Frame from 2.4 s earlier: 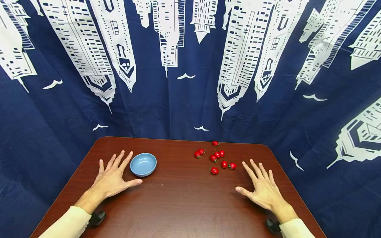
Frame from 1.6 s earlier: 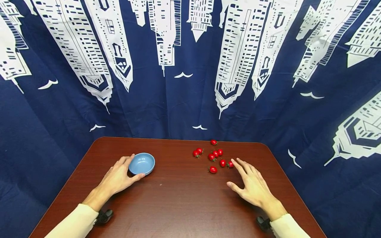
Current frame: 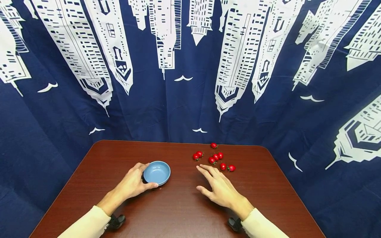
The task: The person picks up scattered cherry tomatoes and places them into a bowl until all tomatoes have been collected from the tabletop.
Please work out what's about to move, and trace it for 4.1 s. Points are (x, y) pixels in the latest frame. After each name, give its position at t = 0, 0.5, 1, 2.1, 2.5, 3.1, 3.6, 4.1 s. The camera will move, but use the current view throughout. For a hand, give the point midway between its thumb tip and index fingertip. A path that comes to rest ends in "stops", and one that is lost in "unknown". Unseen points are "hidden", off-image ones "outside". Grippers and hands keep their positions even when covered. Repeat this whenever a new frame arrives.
small blue bowl: (157, 173) (165, 177) (171, 181) (185, 189) stops
left hand: (158, 175) (166, 178) (171, 181) (186, 189) stops
right hand: (200, 177) (189, 177) (186, 179) (195, 187) (201, 182) (213, 173) stops

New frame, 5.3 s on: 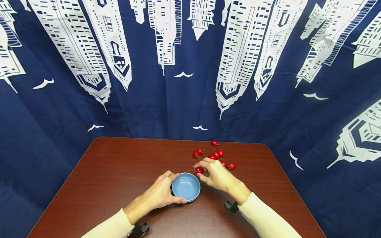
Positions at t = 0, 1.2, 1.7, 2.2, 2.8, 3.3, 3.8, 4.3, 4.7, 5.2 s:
red cherry tomato: (199, 171) (185, 178) (185, 186) stops
right hand: (200, 171) (187, 180) (187, 180) (193, 176) (210, 170) (223, 165) (229, 165) (233, 167) (235, 167) (236, 166)

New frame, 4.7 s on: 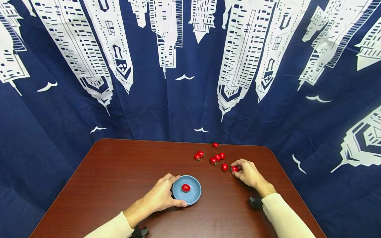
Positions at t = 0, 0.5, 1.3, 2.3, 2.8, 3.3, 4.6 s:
red cherry tomato: (235, 169) (237, 169) (229, 169) (211, 173) (201, 176) (195, 181) (192, 192)
right hand: (237, 170) (238, 169) (230, 169) (212, 174) (202, 178) (197, 182) (195, 184)

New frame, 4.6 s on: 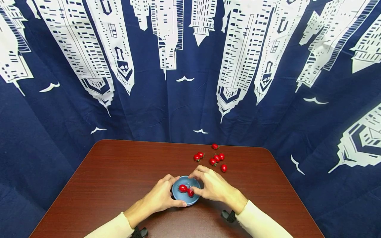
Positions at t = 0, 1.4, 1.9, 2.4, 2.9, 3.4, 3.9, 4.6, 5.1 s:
right hand: (195, 184) (205, 177) (215, 170) (222, 167) stops

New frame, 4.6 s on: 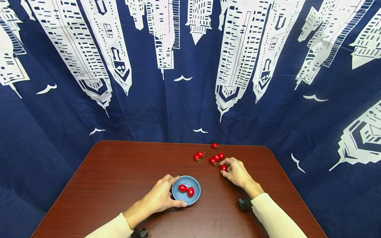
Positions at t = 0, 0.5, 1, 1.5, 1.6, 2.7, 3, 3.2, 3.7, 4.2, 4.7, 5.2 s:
red cherry tomato: (224, 169) (221, 167) (216, 169) (208, 171) (207, 172) (191, 177) (190, 177) (189, 182) (186, 188) stops
right hand: (225, 169) (223, 168) (217, 170) (210, 173) (208, 173) (192, 178) (191, 179) (190, 179) (190, 179) (191, 178) (196, 174) (207, 167)

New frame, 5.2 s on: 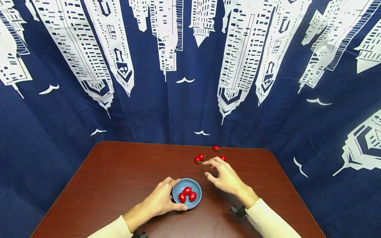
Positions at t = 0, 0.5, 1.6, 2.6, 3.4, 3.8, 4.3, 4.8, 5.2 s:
red cherry tomato: (223, 158) (223, 158) (223, 158) (225, 160) (227, 161) (225, 161) (218, 163) (208, 169) (202, 176)
right hand: (208, 169) (222, 163) (225, 160) (227, 160) (230, 161) (228, 161) (221, 163) (211, 170) (204, 177)

